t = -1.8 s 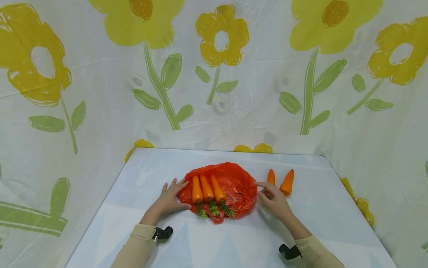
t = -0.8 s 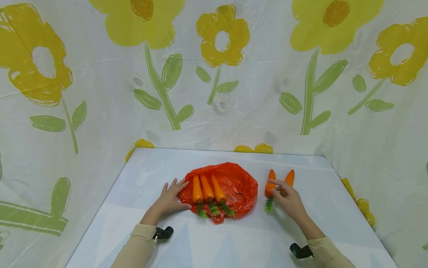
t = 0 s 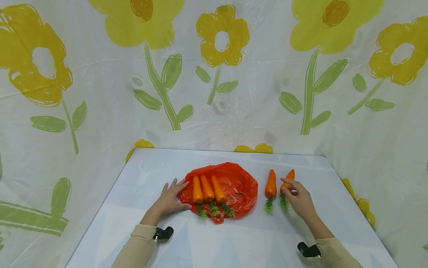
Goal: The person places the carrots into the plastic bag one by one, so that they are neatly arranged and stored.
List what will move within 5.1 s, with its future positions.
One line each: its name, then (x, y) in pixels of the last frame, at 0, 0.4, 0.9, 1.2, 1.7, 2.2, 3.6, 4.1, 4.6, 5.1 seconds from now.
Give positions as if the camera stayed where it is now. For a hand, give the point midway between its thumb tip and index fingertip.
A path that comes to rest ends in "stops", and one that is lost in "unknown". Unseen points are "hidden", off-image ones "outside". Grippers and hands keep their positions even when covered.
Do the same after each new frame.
right hand: (281, 184) (285, 184) (287, 185) (287, 184) (285, 185) (284, 187) (287, 192) (287, 191) stops

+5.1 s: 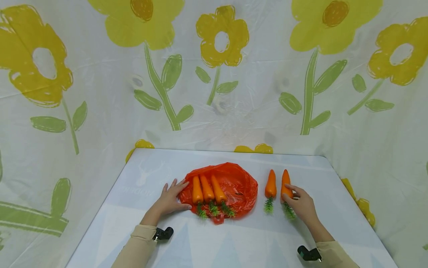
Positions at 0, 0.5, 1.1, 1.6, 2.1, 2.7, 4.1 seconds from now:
orange carrot with green top: (286, 187) (283, 186) (280, 186) (275, 186) (271, 185) (268, 185) (258, 183)
right hand: (284, 191) (281, 191) (277, 190) (273, 191) (270, 192) (266, 192) (256, 190)

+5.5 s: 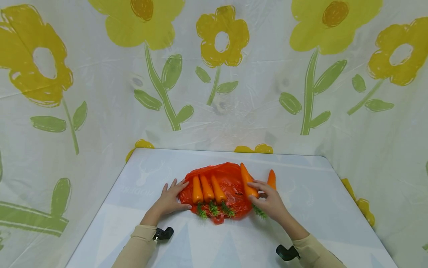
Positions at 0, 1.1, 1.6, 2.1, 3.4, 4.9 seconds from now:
orange carrot with green top: (249, 184) (239, 187) (236, 189) (232, 189) (227, 191) (227, 191)
right hand: (247, 191) (238, 195) (233, 195) (229, 195) (224, 195) (229, 195)

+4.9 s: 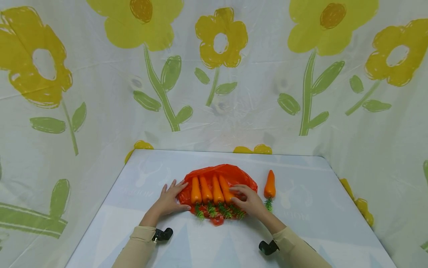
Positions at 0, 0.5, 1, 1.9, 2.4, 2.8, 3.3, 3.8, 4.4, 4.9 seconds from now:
right hand: (228, 195) (233, 195) (237, 193) (247, 191) (253, 190) (257, 189) (263, 187) (268, 186) stops

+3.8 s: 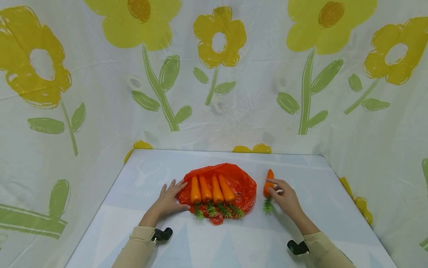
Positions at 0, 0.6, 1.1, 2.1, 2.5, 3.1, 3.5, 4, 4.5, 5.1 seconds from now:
orange carrot with green top: (269, 185) (269, 185) (269, 185) (272, 187) (275, 188) (278, 189) (278, 189) (278, 189) (275, 188) (272, 187)
right hand: (267, 186) (269, 186) (267, 186) (268, 189) (272, 191) (275, 192) (275, 192) (276, 192) (273, 191) (270, 191)

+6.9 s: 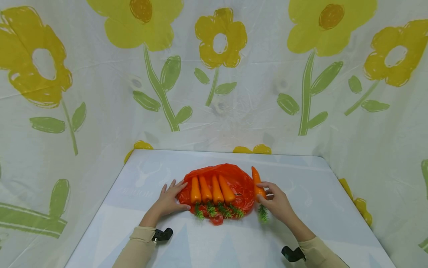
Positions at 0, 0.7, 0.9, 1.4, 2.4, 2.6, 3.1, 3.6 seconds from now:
orange carrot with green top: (259, 185) (252, 184) (252, 183) (248, 184) (242, 186) (241, 187) stops
right hand: (256, 192) (250, 191) (250, 191) (246, 191) (240, 194) (239, 194) (237, 193) (236, 193)

